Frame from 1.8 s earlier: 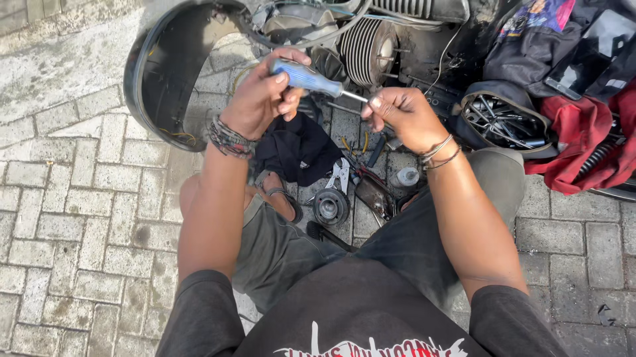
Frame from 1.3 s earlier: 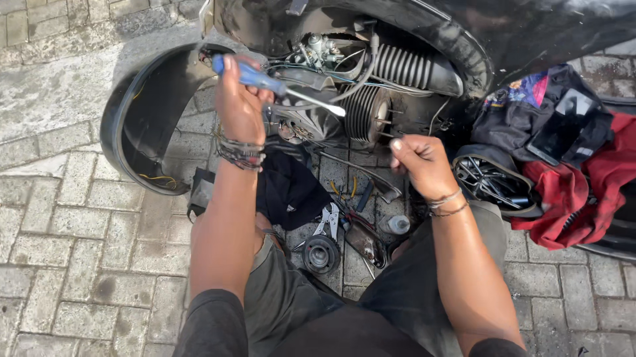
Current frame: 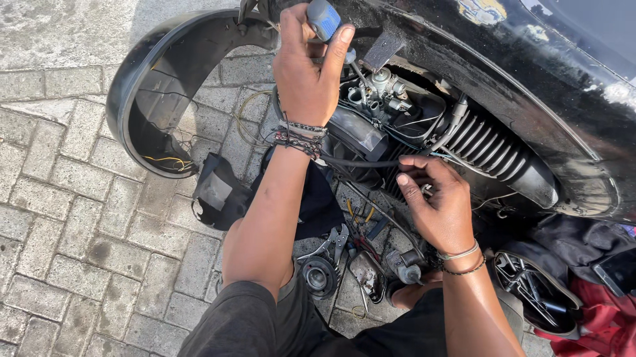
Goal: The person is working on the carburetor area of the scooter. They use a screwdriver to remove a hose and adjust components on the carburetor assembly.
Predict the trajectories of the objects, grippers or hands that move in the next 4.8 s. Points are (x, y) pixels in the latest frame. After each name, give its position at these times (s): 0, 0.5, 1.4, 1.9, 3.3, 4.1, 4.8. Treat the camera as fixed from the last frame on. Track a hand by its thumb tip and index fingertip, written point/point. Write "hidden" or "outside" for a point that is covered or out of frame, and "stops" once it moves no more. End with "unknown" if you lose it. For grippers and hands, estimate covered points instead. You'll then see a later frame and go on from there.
blue-handled flathead screwdriver: (333, 32) (339, 34) (345, 30) (339, 31) (356, 55) stops
left hand: (347, 36)/(324, 20) (356, 41)/(330, 27) (356, 40)/outside (350, 37)/outside (346, 35)/(341, 37) (343, 41)/(352, 43) (343, 43)/(356, 47)

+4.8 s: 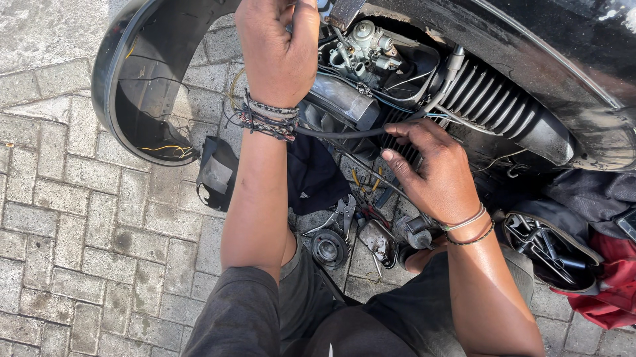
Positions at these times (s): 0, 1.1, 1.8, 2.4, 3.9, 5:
blue-handled flathead screwdriver: (325, 11) (323, 4) (324, 7) (327, 5) outside (319, 10)
left hand: outside/(317, 1) outside outside/(314, 1) outside/(302, 21) (272, 7)/outside outside
right hand: (387, 157)/(387, 136) (386, 158)/(387, 137) (388, 158)/(388, 136) (387, 157)/(387, 137) (388, 164)/(387, 142) (394, 171)/(396, 148)

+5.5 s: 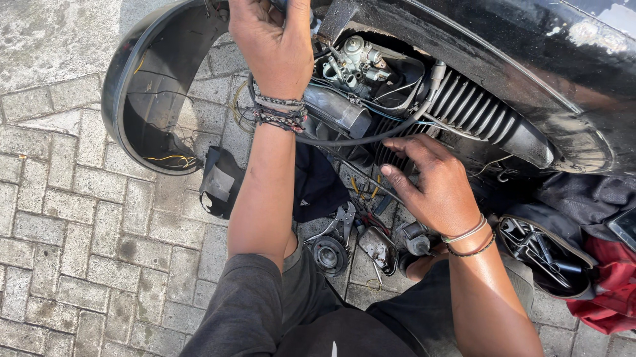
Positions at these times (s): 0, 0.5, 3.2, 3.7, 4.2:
right hand: (385, 172)/(387, 150) (386, 172)/(388, 148) (394, 169)/(394, 148) (401, 168)/(403, 147) (398, 184)/(401, 160)

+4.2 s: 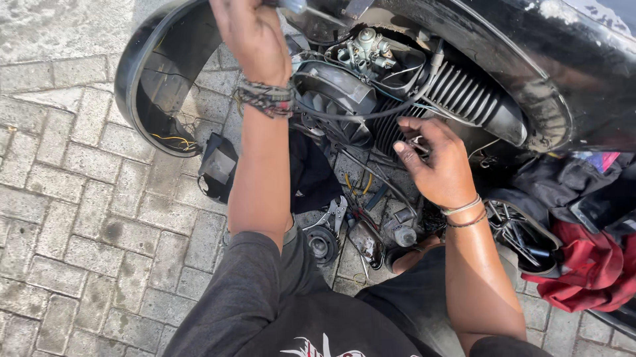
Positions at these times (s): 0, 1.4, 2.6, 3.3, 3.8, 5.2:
blue-handled flathead screwdriver: (296, 6) (326, 153) (320, 134) (337, 146) (363, 151) (419, 91)
left hand: outside (289, 144)/(291, 136) (308, 122)/(312, 116) (358, 165)/(370, 156) (368, 144)/(376, 132) (389, 126)/(379, 128)
right hand: (399, 149)/(402, 129) (383, 181)/(371, 173) (357, 180)/(352, 177) (359, 178)/(355, 194) (372, 162)/(370, 158) (414, 107)/(443, 96)

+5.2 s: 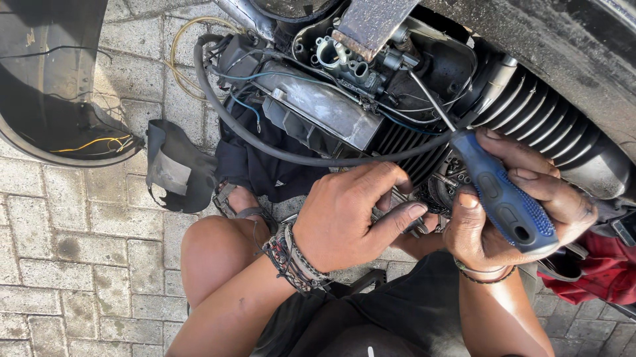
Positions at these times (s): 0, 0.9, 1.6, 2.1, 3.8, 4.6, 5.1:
blue-handled flathead screwdriver: (479, 167) (470, 159) (500, 188) (540, 249) (344, 239) (343, 203) (339, 202)
dark navy cloth rag: (264, 159) (264, 159) (264, 159) (264, 159) (264, 159) (265, 164) (275, 181)
left hand: (422, 213)/(401, 201) (430, 220)/(403, 204) (431, 229)/(410, 206) (415, 245)/(401, 229) (298, 223)/(289, 205) (276, 195)/(259, 177) (290, 196)/(295, 194)
right hand: (471, 199)/(528, 190) (460, 186)/(514, 175) (517, 228)/(582, 213) (601, 335)/outside (338, 262)/(333, 247) (339, 230)/(338, 210) (339, 238)/(333, 213)

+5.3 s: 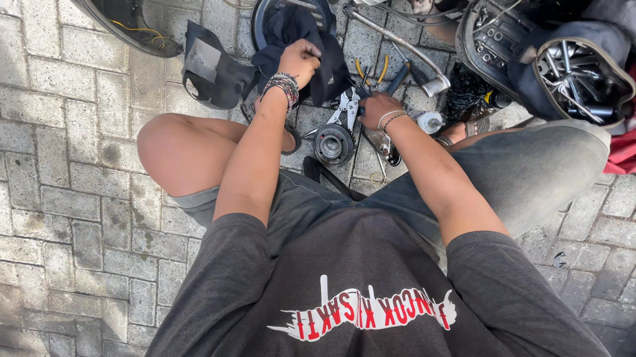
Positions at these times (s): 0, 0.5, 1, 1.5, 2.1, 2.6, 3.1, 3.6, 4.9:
blue-handled flathead screwdriver: (365, 96) (396, 96) (396, 96) (396, 96) hidden hidden hidden hidden hidden
dark navy cloth rag: (308, 55) (338, 71) (351, 70) (345, 65) (329, 76) (358, 82) (374, 52) (388, 70) (422, 44)
left hand: (322, 62)/(325, 57) (323, 39)/(320, 29) (339, 44)/(344, 38) (313, 34)/(315, 28) (275, 17)/(274, 22) (228, 17)/(308, 8) (299, 68)/(387, 34) (355, 91)/(419, 36) (402, 71)/(359, 0)
right hand: (357, 124)/(358, 110) (332, 86)/(345, 92) (394, 31)/(389, 42) (392, 44)/(412, 25) (342, 111)/(387, 107) (368, 80)/(365, 64) (344, 83)/(384, 66) outside/(432, 40) outside/(443, 13)

